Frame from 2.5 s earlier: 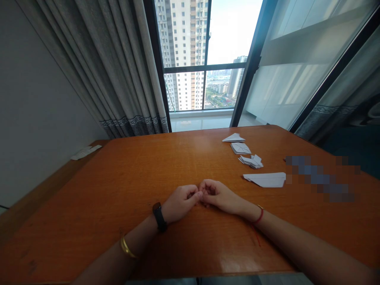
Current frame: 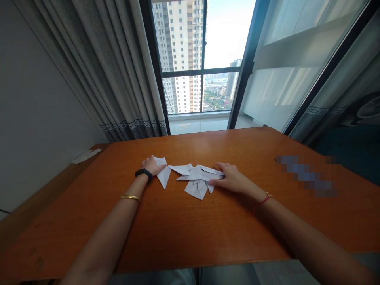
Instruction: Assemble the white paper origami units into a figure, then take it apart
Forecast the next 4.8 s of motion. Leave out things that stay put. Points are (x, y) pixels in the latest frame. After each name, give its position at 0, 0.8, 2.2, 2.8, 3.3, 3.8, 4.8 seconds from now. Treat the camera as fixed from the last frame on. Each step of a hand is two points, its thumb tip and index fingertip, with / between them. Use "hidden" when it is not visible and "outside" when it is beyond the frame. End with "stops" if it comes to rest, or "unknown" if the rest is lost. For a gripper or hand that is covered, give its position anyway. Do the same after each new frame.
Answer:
pile of white origami units: (196, 175) (191, 174) (200, 175) (191, 164) (188, 179) (190, 178) (188, 176)
long white origami unit: (208, 173) (210, 202) (197, 204) (194, 193) (183, 191) stops
left hand: (168, 163)/(159, 156) (198, 207)/(189, 167) (205, 210)/(192, 162) (201, 191)/(177, 154) (166, 158)/(159, 151) unknown
right hand: (211, 180)/(213, 165) (205, 181)/(202, 165) (196, 177)/(196, 168) (200, 171)/(197, 156) (207, 186)/(195, 166) (208, 166)/(204, 157) unknown

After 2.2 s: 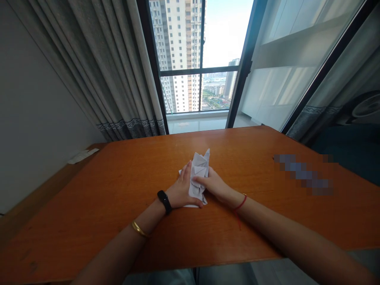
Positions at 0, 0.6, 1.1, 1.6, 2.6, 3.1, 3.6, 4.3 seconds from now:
pile of white origami units: (198, 174) (190, 163) (187, 179) (189, 178) (186, 176) (188, 173) (181, 172) (150, 164)
long white origami unit: (195, 203) (192, 193) (181, 191) (181, 191) (181, 191) (194, 186) (183, 187) hidden
left hand: (203, 210)/(191, 162) (199, 190)/(175, 154) (163, 158)/(157, 150) unknown
right hand: (194, 177)/(194, 167) (198, 171)/(195, 155) (205, 185)/(194, 165) (206, 165)/(202, 156) unknown

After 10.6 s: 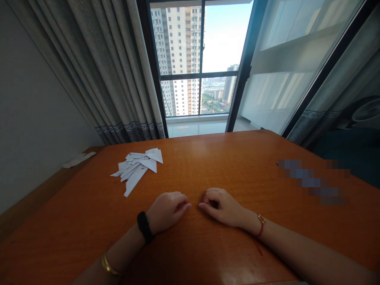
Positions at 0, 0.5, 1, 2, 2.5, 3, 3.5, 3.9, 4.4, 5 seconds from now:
white triangular origami units: (151, 165) (151, 165) (151, 165) (154, 167) (154, 167) (190, 195) (192, 193) (199, 199) (199, 191) (215, 180)
pile of white origami units: (137, 166) (137, 166) (137, 166) (137, 166) (139, 162) (189, 177) (186, 177) (190, 179) (188, 173) (186, 171)
long white origami unit: (134, 180) (134, 180) (134, 180) (134, 180) (155, 193) (171, 203) (165, 202) (182, 190) (154, 194) (162, 189)
left hand: (189, 206)/(188, 208) (189, 205)/(188, 208) (192, 209)/(188, 210) (169, 168)/(162, 158) (159, 161)/(150, 155) (190, 172)/(181, 156) (167, 169)/(164, 162) (178, 200)/(175, 170) (185, 187)/(186, 182) (186, 185)/(182, 188)
right hand: (201, 205)/(209, 210) (201, 206)/(208, 210) (198, 211)/(205, 212) (198, 209)/(202, 211) (197, 210)/(202, 211) (196, 204)/(195, 184) (197, 200)/(196, 182) (201, 200)/(203, 180) (206, 178)/(212, 169) (219, 177)/(217, 175)

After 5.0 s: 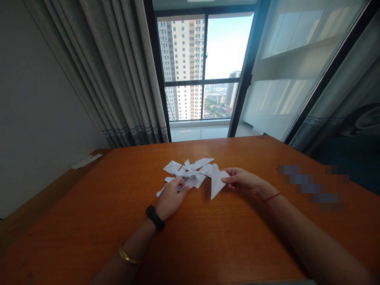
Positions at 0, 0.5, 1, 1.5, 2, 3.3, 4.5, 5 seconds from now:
white triangular origami units: (217, 182) (199, 185) (197, 185) (205, 207) (204, 207) (211, 223) (187, 184) (161, 171)
pile of white origami units: (190, 173) (182, 169) stops
long white origami unit: (161, 192) (161, 192) (161, 192) (161, 192) (161, 192) (167, 191) (182, 205) (182, 205)
left hand: (190, 186)/(186, 189) (195, 186)/(199, 186) (186, 179)/(195, 182) (204, 210)/(211, 192) (201, 212)/(207, 203) (203, 223)/(211, 215) (187, 185)/(191, 194) (167, 172)/(170, 173)
right hand: (221, 180)/(219, 178) (210, 181)/(211, 182) (209, 182)/(209, 183) (205, 176)/(205, 179) (206, 158)/(204, 153) (179, 197)/(181, 183) (184, 189)/(185, 186) (189, 197)/(192, 186)

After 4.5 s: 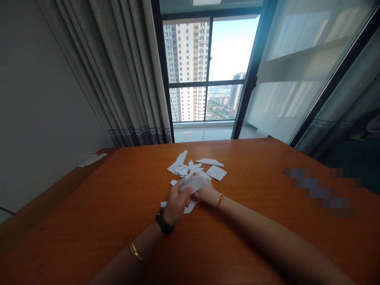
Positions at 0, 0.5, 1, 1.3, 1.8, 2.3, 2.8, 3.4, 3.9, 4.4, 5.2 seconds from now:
white triangular origami units: (193, 184) (167, 171) (167, 171) (174, 173) (172, 172) (182, 175) (191, 175) (196, 177) (195, 184) (203, 176) (204, 177)
left hand: (192, 185)/(196, 194) (172, 171)/(174, 173) (173, 171)/(174, 171) (181, 176)/(179, 174) (179, 175)/(180, 175) (187, 175)/(185, 173) (195, 176)/(195, 170) (200, 182)/(207, 179) (197, 183)/(188, 172) (202, 185)/(199, 179) (200, 185)/(202, 187)
right hand: (188, 189)/(189, 186) (194, 197)/(196, 187) (201, 189)/(194, 182) (205, 184)/(203, 177) (204, 190)/(196, 184) (209, 176)/(211, 175) (203, 179)/(202, 181) (198, 186)/(203, 185) (197, 190)/(197, 190) (199, 185)/(200, 186) (206, 179)/(204, 178)

